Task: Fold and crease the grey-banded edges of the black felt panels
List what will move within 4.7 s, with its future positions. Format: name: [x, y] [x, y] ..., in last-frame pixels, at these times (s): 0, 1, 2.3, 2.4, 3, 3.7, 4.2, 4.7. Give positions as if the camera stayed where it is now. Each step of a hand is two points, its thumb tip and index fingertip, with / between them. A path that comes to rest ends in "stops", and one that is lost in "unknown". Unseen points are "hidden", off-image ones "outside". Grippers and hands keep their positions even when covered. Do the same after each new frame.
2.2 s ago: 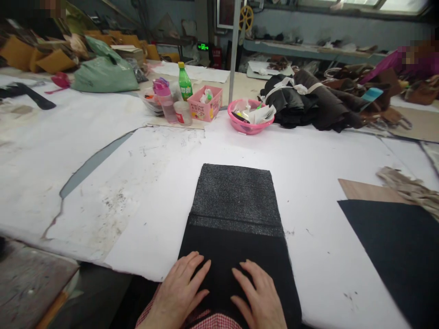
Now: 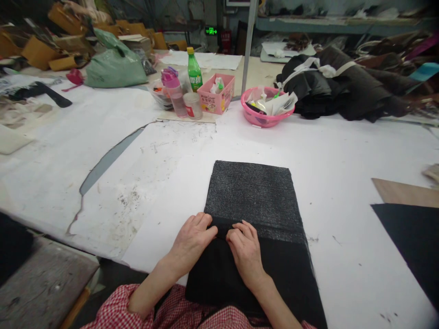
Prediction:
black felt panel with grey-banded edge: [254, 272] [246, 271] [251, 268] [251, 265] [251, 261] stops
left hand: [212, 234]/[212, 235] [217, 234]/[215, 239] [207, 228]/[213, 226] [204, 229]/[211, 226] [201, 230]/[208, 226] stops
right hand: [231, 237]/[227, 241] [269, 243]/[272, 235] [225, 231]/[218, 228] [225, 230]/[217, 226] stops

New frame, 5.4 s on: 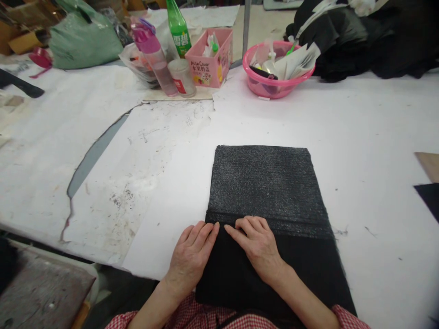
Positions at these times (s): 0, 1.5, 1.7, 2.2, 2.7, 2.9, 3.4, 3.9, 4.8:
left hand: [209, 242]/[219, 225] [222, 243]/[235, 231] [224, 241]/[240, 230] [231, 241]/[249, 231] [237, 242]/[256, 233] [240, 241]/[259, 232] [248, 242]/[267, 234] [252, 244]/[273, 236] [260, 249]/[272, 243]
right hand: [235, 233]/[225, 226] [258, 235]/[248, 229] [257, 237]/[247, 229] [271, 238]/[261, 232] [280, 240]/[270, 234] [285, 242]/[273, 235] [292, 242]/[281, 236] [298, 245]/[286, 236] [292, 242]/[285, 236]

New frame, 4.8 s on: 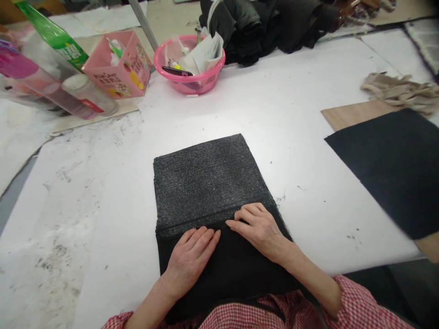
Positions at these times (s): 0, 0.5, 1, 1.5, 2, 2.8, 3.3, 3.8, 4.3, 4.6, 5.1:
black felt panel with grey-banded edge: [224, 259] [224, 257] [223, 256] [223, 257] [223, 256] [226, 255] [228, 254] stops
left hand: [209, 246]/[220, 235] [209, 245]/[218, 235] [209, 244]/[219, 232] [208, 244]/[219, 230] [210, 241]/[223, 228] [219, 236]/[235, 223] [225, 233]/[243, 221] [231, 231]/[251, 218] [239, 229]/[258, 217] [243, 229]/[262, 217] [250, 228]/[268, 215]
right hand: [235, 226]/[228, 223] [229, 224]/[228, 226] [229, 228]/[223, 226] [233, 228]/[225, 225] [243, 225]/[234, 222] [255, 222]/[246, 219] [264, 220]/[254, 217] [272, 217]/[264, 216] [279, 216]/[269, 215] [281, 217]/[271, 214] [287, 217]/[278, 214]

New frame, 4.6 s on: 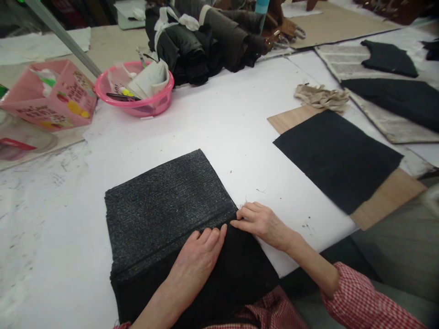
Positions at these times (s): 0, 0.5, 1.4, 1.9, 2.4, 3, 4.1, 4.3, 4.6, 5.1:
left hand: [209, 245]/[226, 228] [215, 243]/[231, 225] [223, 245]/[231, 230] [222, 246]/[230, 234] [219, 251]/[227, 238] [217, 249]/[225, 236] [213, 263]/[222, 247] [213, 263]/[222, 246] [213, 261]/[220, 245] [204, 260]/[214, 240]
right hand: [240, 224]/[232, 223] [246, 223]/[238, 221] [247, 219]/[239, 218] [242, 223]/[232, 222] [237, 220]/[234, 222] [239, 221]/[234, 220] [225, 224]/[224, 227] [225, 224]/[223, 226] [229, 227]/[222, 227] [228, 227]/[221, 228]

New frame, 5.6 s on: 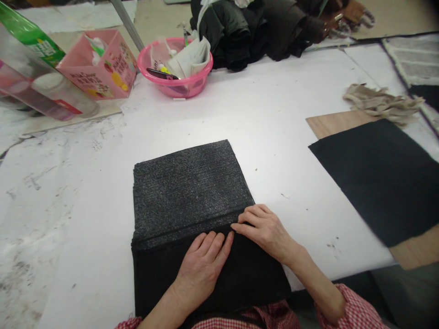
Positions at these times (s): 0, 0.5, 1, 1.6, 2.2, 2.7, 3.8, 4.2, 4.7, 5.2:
left hand: [219, 252]/[232, 235] [218, 252]/[231, 238] [206, 252]/[217, 239] [206, 253]/[217, 242] [201, 263]/[215, 247] [201, 265]/[214, 247] [200, 253]/[212, 239] [200, 252]/[212, 237] [202, 249]/[216, 234] [201, 249]/[217, 235]
right hand: [240, 231]/[233, 227] [236, 228]/[233, 230] [236, 228]/[228, 229] [235, 230]/[228, 228] [229, 228]/[228, 231] [228, 223]/[228, 227] [229, 232]/[222, 232] [230, 231]/[223, 232] [233, 229]/[226, 229] [240, 226]/[232, 226]

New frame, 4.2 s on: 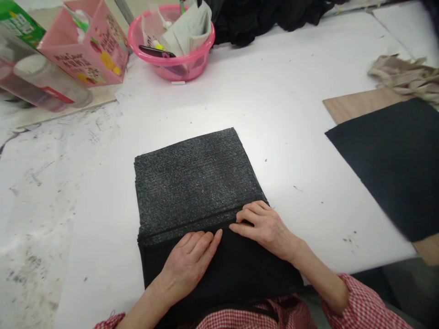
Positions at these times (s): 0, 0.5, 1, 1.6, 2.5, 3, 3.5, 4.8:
left hand: [208, 248]/[221, 233] [210, 246]/[225, 230] [210, 245]/[226, 231] [212, 243]/[229, 228] [218, 241]/[238, 226] [226, 239]/[246, 225] [230, 237]/[251, 223] [242, 232]/[263, 220]
right hand: [240, 228]/[232, 228] [244, 225]/[236, 225] [251, 222]/[242, 222] [249, 225]/[241, 225] [258, 223]/[250, 221] [266, 222]/[256, 219] [272, 220]/[262, 218] [280, 222]/[271, 218]

